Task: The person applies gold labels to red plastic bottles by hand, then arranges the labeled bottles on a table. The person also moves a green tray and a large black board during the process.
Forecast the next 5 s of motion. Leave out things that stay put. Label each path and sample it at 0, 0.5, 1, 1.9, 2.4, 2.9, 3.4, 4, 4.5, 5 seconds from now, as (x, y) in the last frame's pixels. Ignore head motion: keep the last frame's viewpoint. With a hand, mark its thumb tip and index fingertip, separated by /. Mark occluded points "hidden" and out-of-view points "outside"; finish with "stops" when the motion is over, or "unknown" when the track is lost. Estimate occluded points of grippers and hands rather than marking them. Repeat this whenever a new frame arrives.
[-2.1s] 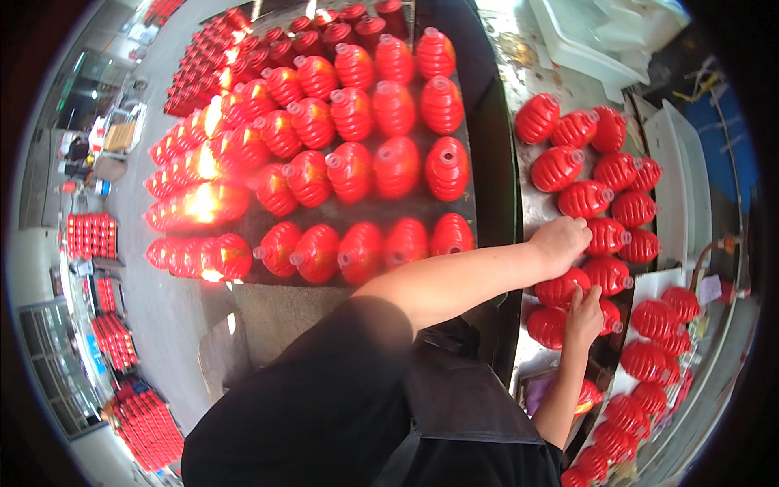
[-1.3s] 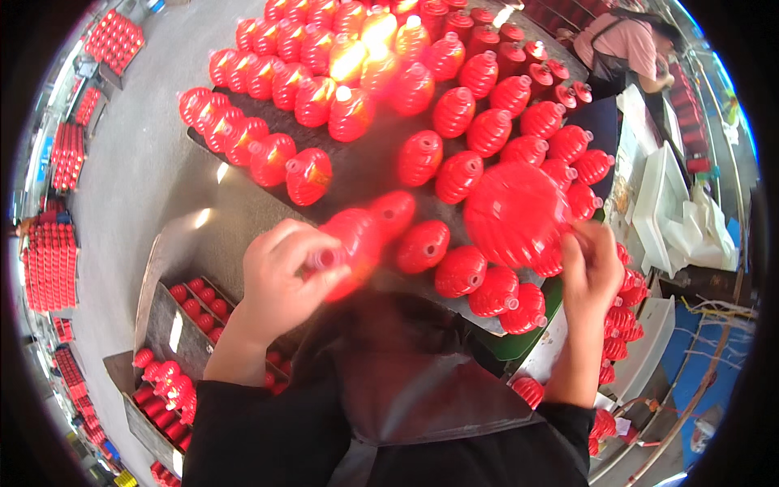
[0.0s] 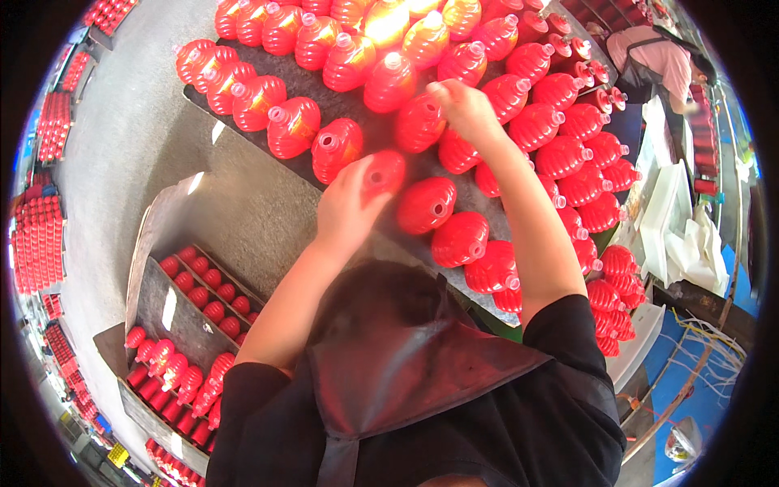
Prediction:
large black board: (151, 231) (151, 231) (151, 231) (151, 231) (151, 231) (158, 270) (151, 271) (162, 231) (175, 170) (197, 165)
red ribbed plastic bottle: (381, 177) (360, 171) (360, 171) hidden hidden hidden hidden hidden hidden hidden
red ribbed plastic bottle: (420, 122) (428, 122) (378, 102) hidden hidden hidden hidden hidden hidden hidden
left hand: (380, 192)/(373, 169) (305, 336)/(302, 330) (320, 357)/(323, 354) (247, 325)/(248, 325) (160, 264)/(158, 261) (156, 263)/(155, 264) (139, 254)/(136, 253) (137, 246)/(138, 243) (139, 151)/(140, 144) (142, 262)/(146, 272)
right hand: (430, 91)/(439, 97) (429, 102)/(436, 97) (390, 82)/(394, 53) (230, 173)/(223, 159) (168, 189)/(162, 183) (168, 219)/(165, 213) (149, 213)/(146, 213) (176, 137)/(179, 135) (172, 113)/(180, 115) (199, 100)/(201, 99)

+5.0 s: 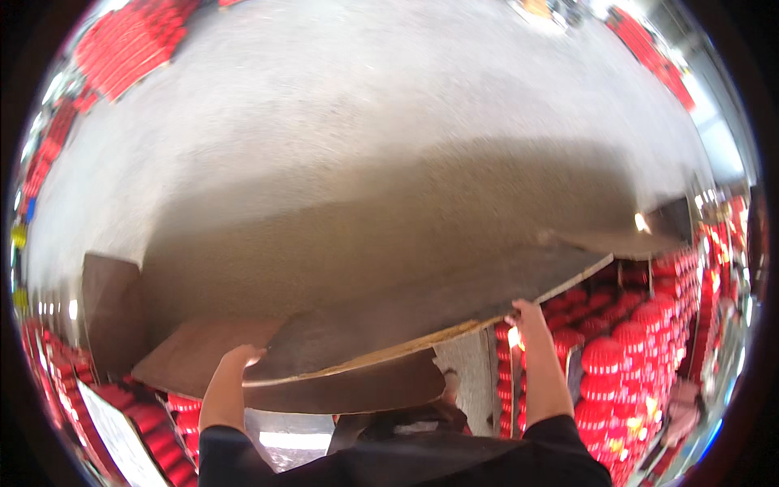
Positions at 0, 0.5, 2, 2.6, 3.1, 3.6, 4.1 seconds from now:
large black board: (420, 317) (441, 315) (662, 428) (646, 422) (626, 422) (623, 403) (612, 383)
left hand: (268, 352)/(257, 356) (275, 349)/(274, 358) (609, 226)/(596, 231) (641, 181)/(633, 189) (621, 186)/(608, 184) (606, 225)/(599, 215) (595, 273)/(592, 271)
right hand: (513, 301)/(511, 299) (515, 294)/(514, 296) outside outside outside outside outside

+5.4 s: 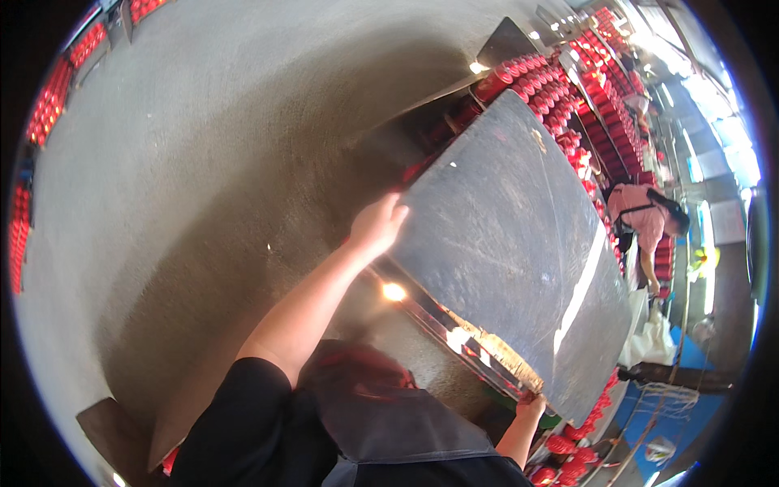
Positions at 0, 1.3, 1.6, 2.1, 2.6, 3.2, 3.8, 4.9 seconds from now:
large black board: (517, 250) (512, 267) (537, 315) (550, 335) (577, 355) stops
red ribbed plastic bottle: (539, 478) (539, 478) (539, 478) (539, 478) (539, 478) (539, 478) (529, 480) (575, 463)
red ribbed plastic bottle: (555, 448) (555, 448) (555, 448) (555, 448) (555, 448) (555, 448) (555, 448) (573, 440)
left hand: (404, 208)/(394, 196) (397, 193)/(391, 185) (402, 200)/(395, 190) (529, 279)/(540, 255) (504, 270)/(517, 248) (522, 266)/(526, 249) (567, 443)/(572, 441) (575, 462)/(578, 459)
right hand: (542, 389)/(539, 382) (518, 393)/(514, 388) (414, 434)/(414, 430) (396, 452)/(396, 450) (362, 461)/(359, 459) (448, 460)/(444, 461) (536, 484)/(535, 485) (558, 479)/(554, 482)

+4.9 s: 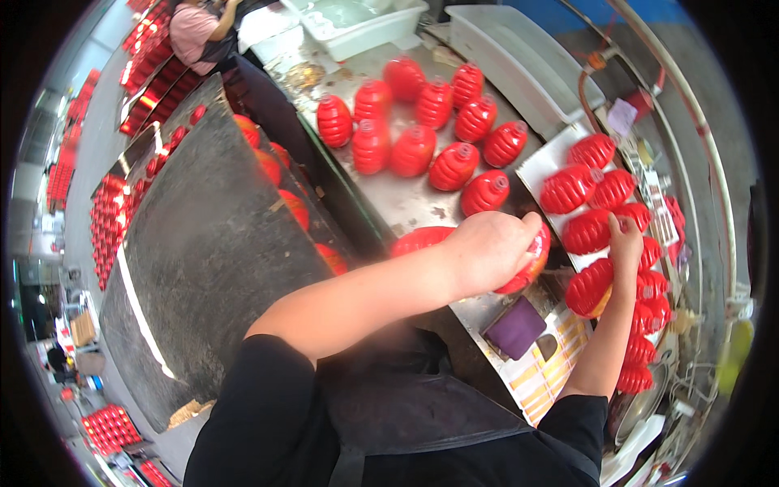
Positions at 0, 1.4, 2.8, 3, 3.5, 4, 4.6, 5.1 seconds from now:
red ribbed plastic bottle: (523, 258) (147, 184) (130, 193) (139, 187) (155, 178) stops
red ribbed plastic bottle: (422, 246) (162, 217) (144, 202) (144, 202) (144, 202) (138, 209) stops
red ribbed plastic bottle: (589, 231) (175, 149) stops
red ribbed plastic bottle: (592, 287) (194, 153) (206, 115) (208, 114) (199, 114) stops
red ribbed plastic bottle: (484, 195) (484, 195) (484, 195) (484, 195) (484, 195) (491, 195) (485, 208) (496, 242)
red ribbed plastic bottle: (453, 167) (453, 167) (453, 167) (453, 167) (453, 167) (453, 167) (455, 164) (460, 199)
left hand: (524, 253)/(520, 234) (144, 160)/(137, 161) (136, 156)/(120, 151) (144, 153)/(140, 156) (140, 157)/(139, 156) (115, 203)/(115, 203) (111, 200)/(109, 206) (272, 142)/(279, 124)
right hand: (612, 215)/(617, 219) (163, 133)/(169, 119) (191, 97)/(198, 84) (192, 99)/(197, 82) (246, 172)/(225, 143) (504, 168)/(509, 164) (466, 153)/(476, 143) (474, 190)/(482, 182)

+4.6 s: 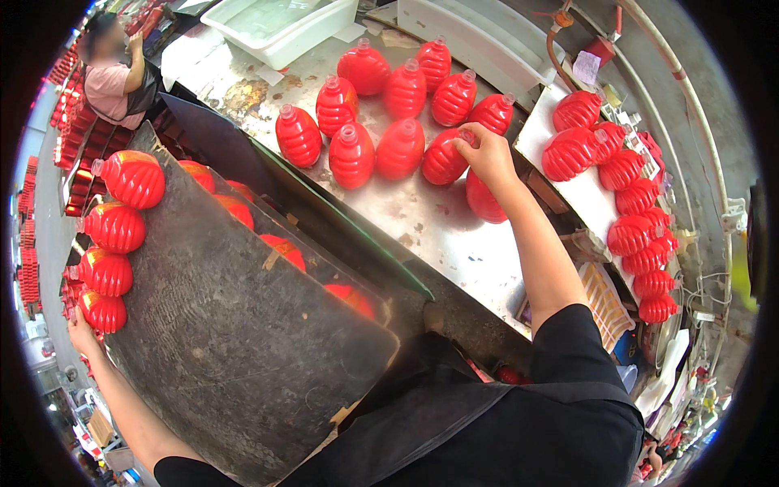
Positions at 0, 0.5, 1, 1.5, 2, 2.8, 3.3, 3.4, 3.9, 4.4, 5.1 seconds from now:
red ribbed plastic bottle: (487, 196) (512, 229) (529, 234) (512, 242) (487, 290) (119, 350) (107, 329) (106, 325) (112, 317) (108, 328) (104, 345)
red ribbed plastic bottle: (447, 157) (462, 194) (462, 206) (462, 208) (389, 237) (104, 366) stops
red ribbed plastic bottle: (400, 149) (400, 149) (400, 150) (428, 126) (133, 422) (104, 388) stops
red ribbed plastic bottle: (351, 156) (351, 156) (349, 170) (242, 302) (158, 453) (127, 407) (124, 409) (120, 407) (111, 387) (115, 389) (107, 401)
left hand: (75, 303)/(76, 309) (234, 192)/(235, 166) (380, 120)/(371, 109) (416, 115)/(394, 101) (116, 424)/(107, 412) (87, 379)/(84, 378) (79, 381)/(79, 379) (76, 388)/(78, 385) (87, 384)/(86, 388) (92, 388)/(89, 385) (169, 225)/(165, 201)
right hand: (454, 142)/(461, 128) (475, 182)/(480, 170) (468, 203)/(473, 193) (473, 195)/(475, 186) (434, 209)/(419, 193) (88, 356)/(83, 347) (64, 323)/(64, 310) (63, 317)/(64, 305) (68, 316)/(73, 305) (111, 392)/(93, 383) (469, 73)/(494, 62)

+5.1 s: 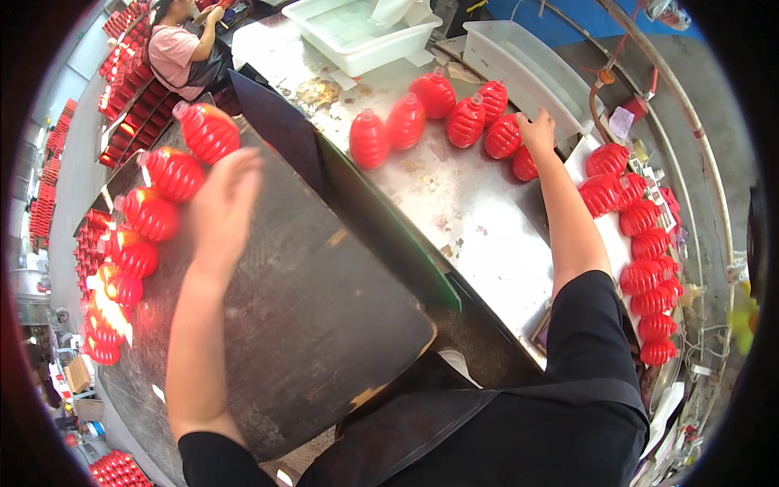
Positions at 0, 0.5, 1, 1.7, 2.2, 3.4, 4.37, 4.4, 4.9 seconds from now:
red ribbed plastic bottle: (369, 140) (372, 149) hidden hidden outside (114, 397) (99, 388) (98, 385) (100, 378)
red ribbed plastic bottle: (405, 122) (405, 122) (414, 127) (225, 428) (178, 460) (99, 377) stops
red ribbed plastic bottle: (503, 136) (497, 151) (497, 167) (542, 254) (340, 386) (112, 363) (101, 357) stops
red ribbed plastic bottle: (465, 123) (465, 123) (464, 132) (478, 189) (270, 343) (99, 367) stops
left hand: (251, 178)/(251, 157) (377, 109)/(363, 100) (418, 122)/(405, 114) (212, 437)/(193, 418) (165, 474)/(157, 469) (84, 370)/(82, 369) (84, 386)/(83, 387) (82, 383)/(81, 384) (84, 375)/(81, 373)
right hand: (521, 114)/(543, 107) (505, 108)/(506, 107) (467, 113)/(472, 112) (531, 149)/(525, 143) (296, 316)/(277, 305) (86, 362)/(85, 351) (85, 345)/(80, 333) stops

